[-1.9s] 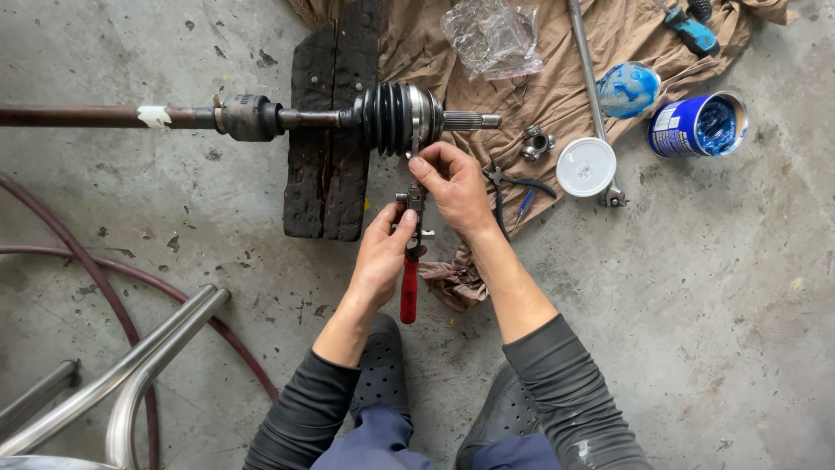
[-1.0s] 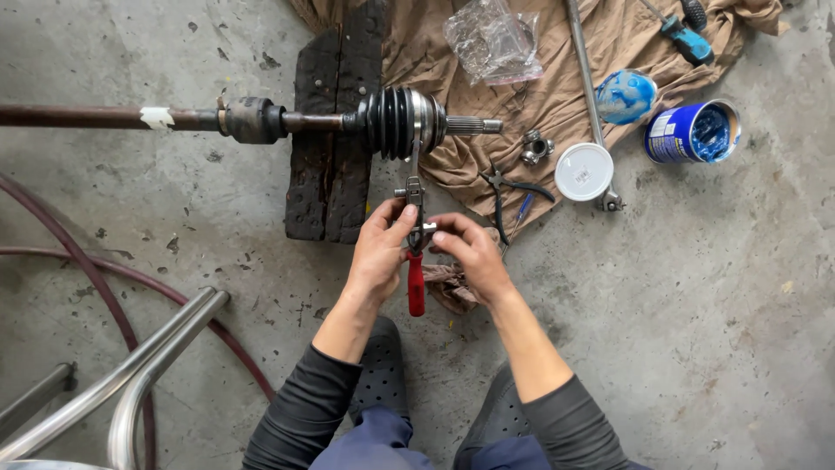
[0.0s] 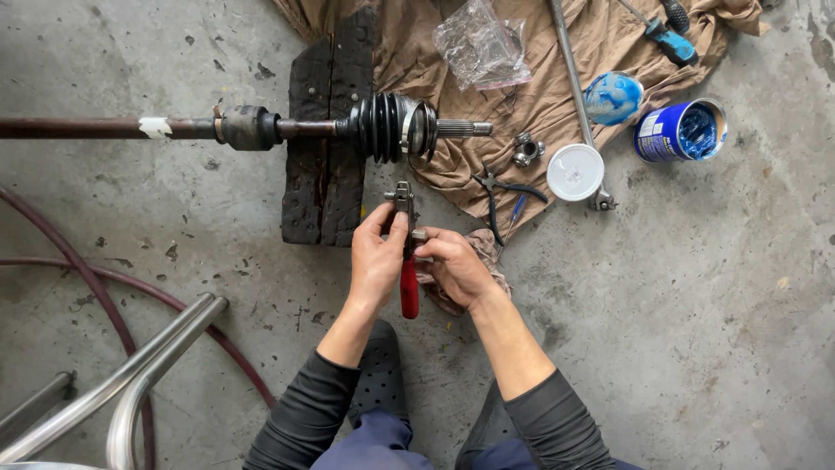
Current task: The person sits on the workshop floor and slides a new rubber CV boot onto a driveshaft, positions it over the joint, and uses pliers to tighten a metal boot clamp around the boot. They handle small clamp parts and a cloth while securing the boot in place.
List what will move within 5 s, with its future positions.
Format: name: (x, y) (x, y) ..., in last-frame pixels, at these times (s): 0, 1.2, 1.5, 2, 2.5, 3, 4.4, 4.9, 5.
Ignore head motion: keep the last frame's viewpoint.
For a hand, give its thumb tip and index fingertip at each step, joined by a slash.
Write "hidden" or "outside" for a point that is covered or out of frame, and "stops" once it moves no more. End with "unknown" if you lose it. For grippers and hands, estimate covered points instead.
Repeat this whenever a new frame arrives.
left hand: (405, 212)/(411, 210) (404, 207)/(409, 210) (405, 207)/(410, 211) (405, 206)/(410, 206) (406, 208)/(411, 209) (414, 214)/(418, 211) (416, 232)/(410, 202) (409, 228)/(407, 208) (408, 228)/(406, 206)
right hand: (420, 247)/(406, 239) (404, 240)/(407, 224) (406, 235)/(409, 222) (409, 231)/(410, 224) (409, 233)/(408, 224) (420, 230)/(415, 234) (420, 248)/(409, 231) (425, 234)/(417, 228) (427, 231)/(421, 224)

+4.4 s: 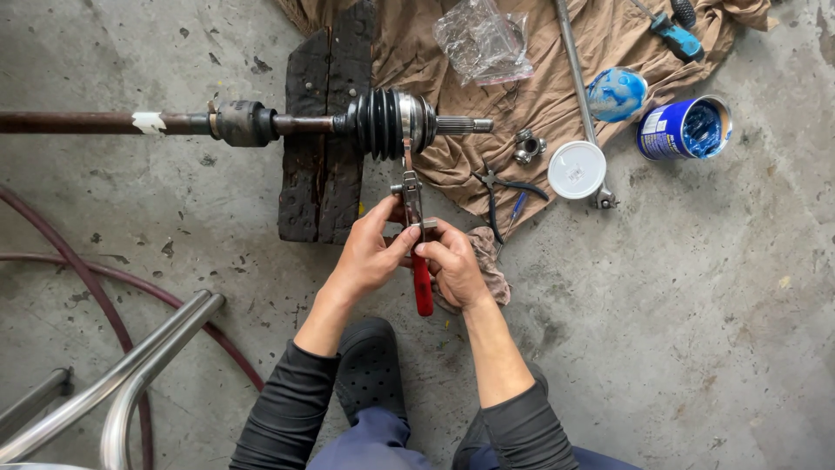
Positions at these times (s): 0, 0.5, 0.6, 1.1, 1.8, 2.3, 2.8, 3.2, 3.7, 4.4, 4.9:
red-handled clamp banding tool: (416, 240) (411, 239) (410, 241) (410, 246) (407, 247) (402, 247) (401, 246) (400, 246) (395, 244) (399, 244) (405, 247)
left hand: (418, 230)/(412, 200) (412, 226)/(410, 206) (411, 226)/(409, 204) (410, 232)/(410, 206) (407, 242)/(408, 205) (403, 244)/(398, 200) (399, 239)/(399, 208) (401, 233)/(400, 209) (398, 230)/(393, 210) (401, 231)/(399, 215) (404, 217)/(397, 204)
right hand: (422, 246)/(411, 229) (428, 232)/(419, 226) (430, 229)/(423, 222) (423, 233)/(425, 219) (425, 225)/(423, 238) (419, 230)/(418, 233) (415, 230)/(416, 225) (414, 232)/(414, 224) (413, 230)/(411, 228) (449, 170)/(438, 168) (417, 153)/(401, 147)

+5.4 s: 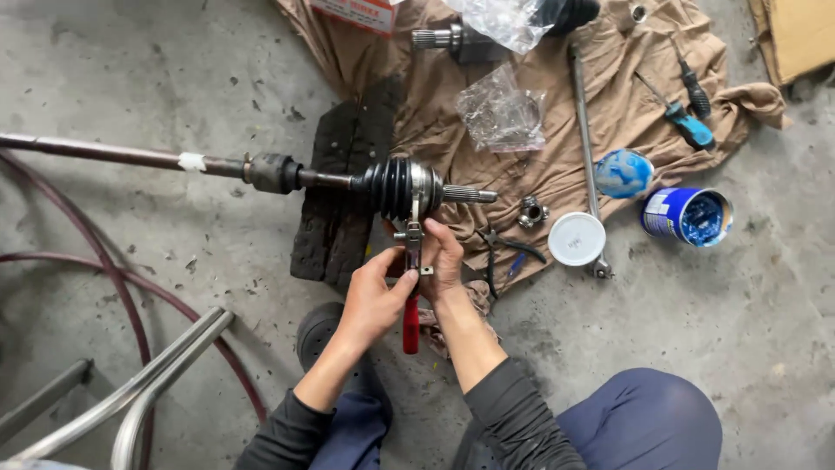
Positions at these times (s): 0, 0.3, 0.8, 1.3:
left hand: (415, 272)/(412, 251) (410, 273)/(407, 252) (404, 282)/(401, 264) (402, 278)/(395, 255)
right hand: (431, 221)/(406, 206) (425, 214)/(405, 203) (429, 220)/(418, 203) (419, 274)/(419, 290)

